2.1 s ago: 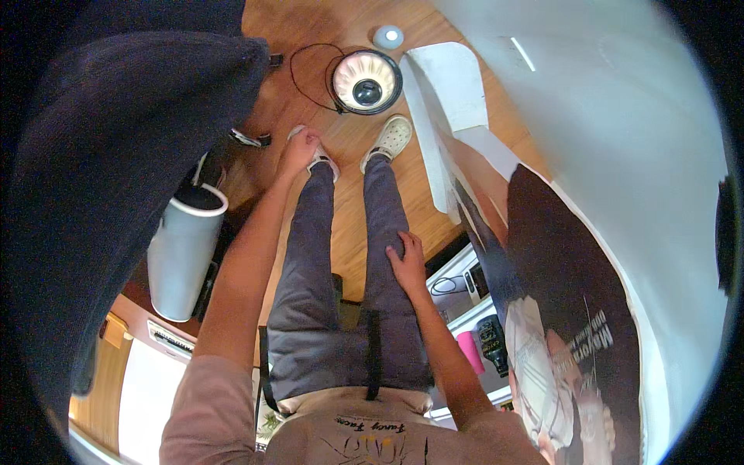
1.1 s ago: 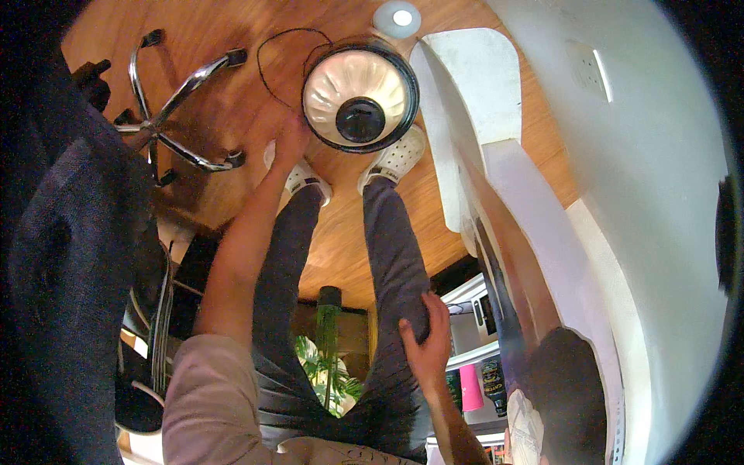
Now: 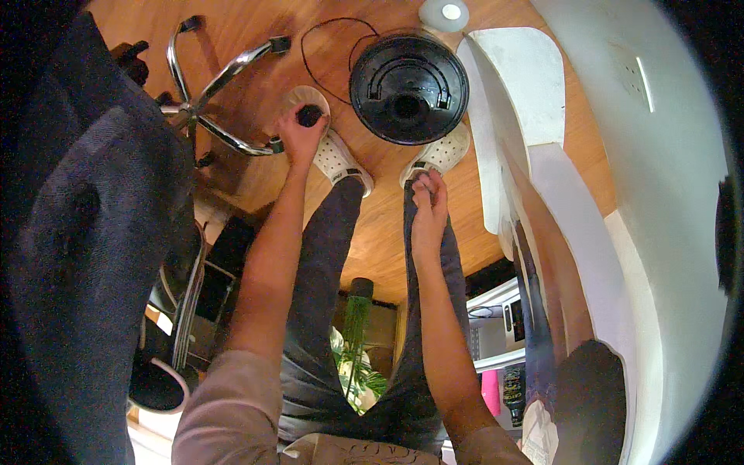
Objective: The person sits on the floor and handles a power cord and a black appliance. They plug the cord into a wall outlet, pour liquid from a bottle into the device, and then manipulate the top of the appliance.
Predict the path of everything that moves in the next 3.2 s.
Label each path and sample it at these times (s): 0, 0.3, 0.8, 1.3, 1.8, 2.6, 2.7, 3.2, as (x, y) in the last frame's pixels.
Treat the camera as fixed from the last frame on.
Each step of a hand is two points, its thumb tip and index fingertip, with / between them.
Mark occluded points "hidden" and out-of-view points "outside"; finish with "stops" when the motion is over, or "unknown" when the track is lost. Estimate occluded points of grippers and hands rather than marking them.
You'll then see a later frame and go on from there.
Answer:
black cylindrical appliance: (408, 88) (408, 88) (408, 88) (408, 88) (408, 88) (416, 85) (419, 86) (437, 86)
fluted cream lid with black knob: (306, 110) (327, 113) (322, 119) (325, 129) stops
black power cord with plug: (303, 49) (303, 49) (303, 49) (303, 49) (340, 67) outside outside outside
left hand: (324, 119)/(304, 105) (349, 121)/(322, 104) (357, 111)/(351, 94) (373, 101)/(370, 90) (333, 84)/(330, 72) outside outside outside
right hand: (421, 186)/(429, 172) (393, 193)/(404, 175) (397, 198)/(405, 183) (404, 193)/(415, 176) (485, 137)/(492, 119) (445, 52)/(446, 33) (450, 52)/(449, 33) (482, 63)/(484, 46)

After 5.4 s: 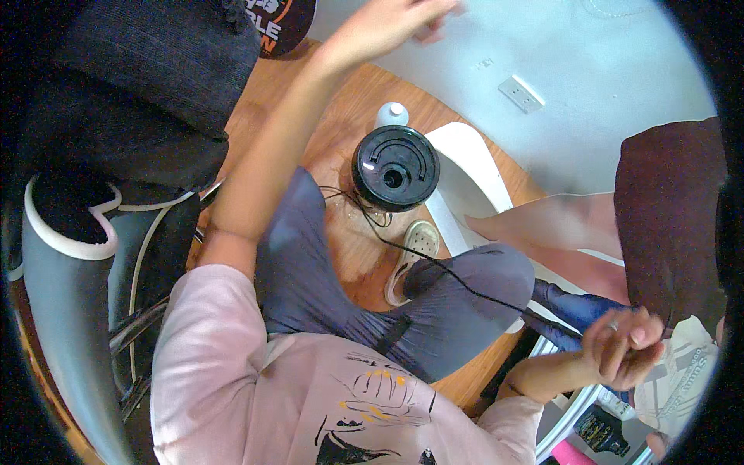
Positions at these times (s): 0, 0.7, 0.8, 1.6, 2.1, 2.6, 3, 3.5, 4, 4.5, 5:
black cylindrical appliance: (394, 170) (394, 170) (394, 170) (394, 170) (385, 164) (386, 95) (403, 73) stops
black power cord with plug: (465, 285) (470, 271) (467, 292) (401, 270) (382, 256) (372, 175) (409, 126) (451, 137) (447, 171) (465, 133) (344, 86)
translucent plastic bottle with white cap: (392, 115) (384, 112) (368, 104) (295, 107) stops
left hand: (456, 13)/(458, 21) (388, 127)/(393, 103) (370, 116)/(370, 92) (283, 118)/(273, 103) (343, 152)/(351, 167) (346, 84)/(354, 104) (352, 86)/(356, 92) (425, 132)/(442, 145) (429, 181)/(430, 189) (437, 171)/(447, 154) (275, 154)/(269, 136)
right hand: (651, 347)/(617, 330) (595, 305)/(591, 287) (592, 321)/(592, 314) (418, 208)/(407, 210) (421, 187)/(395, 198) (415, 124)/(391, 131) (464, 117)/(430, 120) (511, 187)/(451, 161) (497, 332)/(475, 314) (526, 340)/(548, 316) (339, 119)/(330, 129)

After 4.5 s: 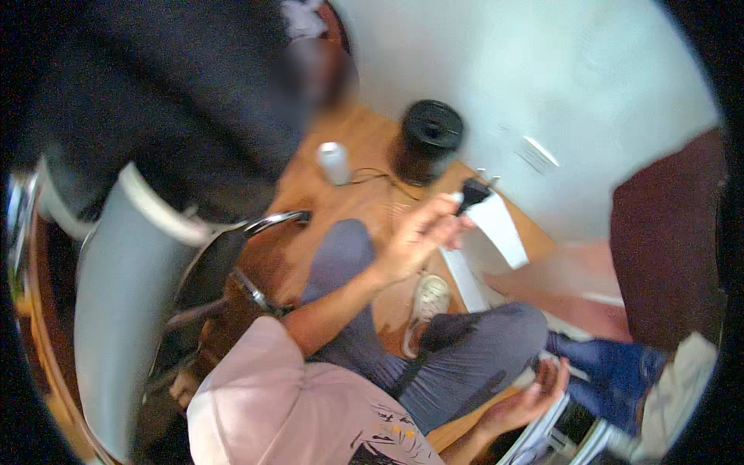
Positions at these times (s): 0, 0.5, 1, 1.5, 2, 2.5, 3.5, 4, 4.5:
black power cord with plug: (471, 194) (371, 157) (353, 164) (392, 202) (389, 202) (380, 208) (391, 209) (424, 213) hidden
dark plaid jacket: (180, 105) (180, 105) (204, 128) (187, 129) (192, 132) (184, 143) (199, 136) (181, 176) hidden
left hand: (446, 227)/(457, 213) (314, 207)/(310, 192) (281, 185)/(299, 156) (296, 125)/(294, 122) (299, 110)/(304, 114) (322, 84)/(328, 77) (350, 90)/(352, 94) (370, 85)/(368, 80) (402, 74)/(401, 63)
right hand: (529, 380)/(553, 358) (366, 183)/(359, 191) (374, 186)/(375, 170) (394, 151)/(396, 132) (397, 139)/(401, 129) (396, 150)/(404, 136) (418, 141)/(419, 121) (431, 144)/(431, 116) (455, 130)/(451, 106)

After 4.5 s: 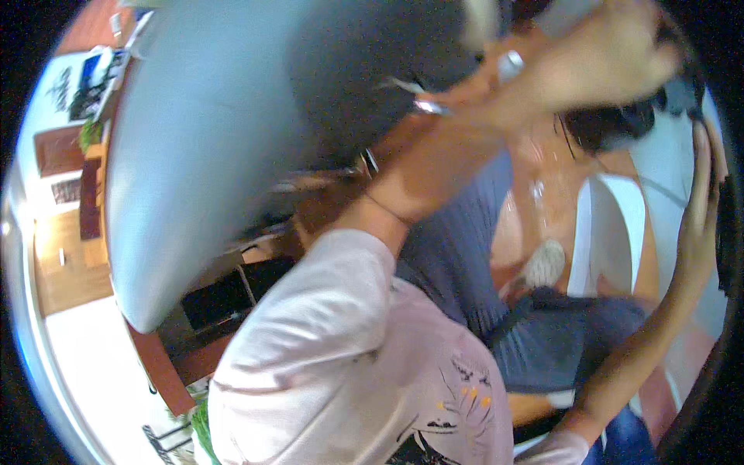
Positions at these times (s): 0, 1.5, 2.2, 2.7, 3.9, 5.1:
black power cord with plug: hidden (683, 120) (684, 116) (696, 151) hidden (586, 347)
right hand: (698, 149)/(699, 121) (686, 168)/(705, 155) (682, 164)/(702, 158) (686, 183)/(715, 173) (503, 387)/(530, 402) (454, 388)/(457, 389)

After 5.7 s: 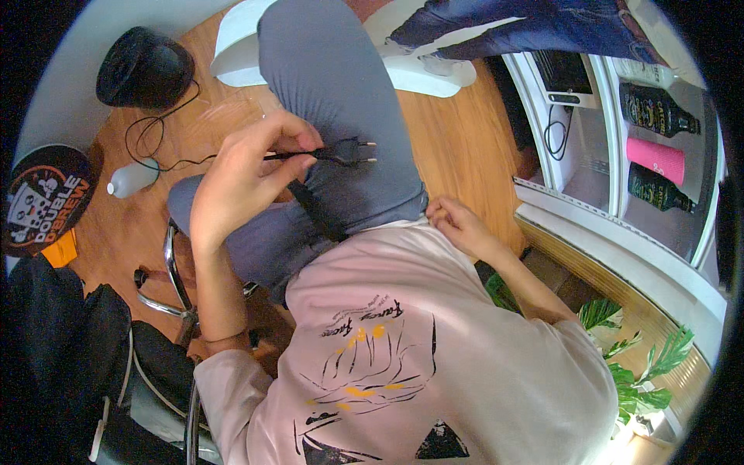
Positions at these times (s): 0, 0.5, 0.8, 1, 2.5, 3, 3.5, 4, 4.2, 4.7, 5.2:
black power cord with plug: (343, 151) (371, 151) (350, 145) (293, 110) (33, 234) (39, 244) (30, 237) (32, 215) (33, 215) (32, 212) (36, 220)
dark plaid jacket: (67, 337) (67, 337) (67, 337) (67, 337) (67, 337) (67, 337) (44, 321) (41, 324) (38, 327) (39, 338) hidden
left hand: (306, 162)/(302, 149) (340, 159)/(333, 151) (328, 160)/(324, 147) (279, 143)/(271, 133) (123, 340)/(104, 374) (81, 265)/(66, 264) (49, 255)/(29, 256) unknown
right hand: (431, 228)/(429, 219) (435, 232)/(438, 229) (402, 209)/(393, 199) (312, 145)/(296, 127) (49, 255)/(59, 250) (58, 260)/(65, 256) (43, 242)/(59, 238) (47, 220)/(38, 201) (46, 216)/(37, 197) (43, 207)/(35, 190) (47, 204)/(38, 189)

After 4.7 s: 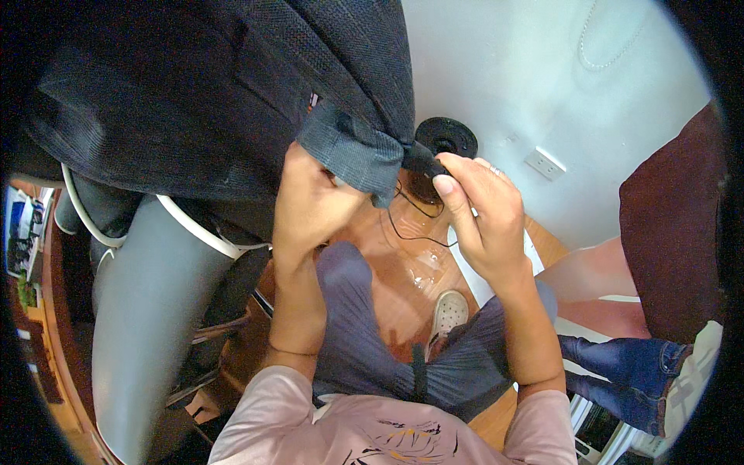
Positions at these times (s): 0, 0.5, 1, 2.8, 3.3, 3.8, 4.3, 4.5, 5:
black power cord with plug: (423, 162) (410, 160) (431, 171) (458, 124) (485, 130) (495, 125) (520, 130) (524, 134) (560, 145)
dark plaid jacket: (232, 99) (202, 88) (239, 89) (233, 71) stops
left hand: (384, 172)/(379, 148) (302, 124)/(310, 101) (403, 175)/(385, 144) (434, 182)/(434, 148) (489, 141)/(507, 142) (487, 149)/(517, 152) (523, 162)/(531, 167) (519, 171)/(505, 164) (441, 180)/(428, 146)
right hand: (435, 184)/(442, 168) (432, 185)/(437, 165) (432, 188)/(439, 164) (467, 182)/(472, 177) (485, 188)/(492, 190) (492, 184)/(498, 192) (523, 180)/(527, 185) (532, 172)/(542, 163) (557, 155)/(528, 149)

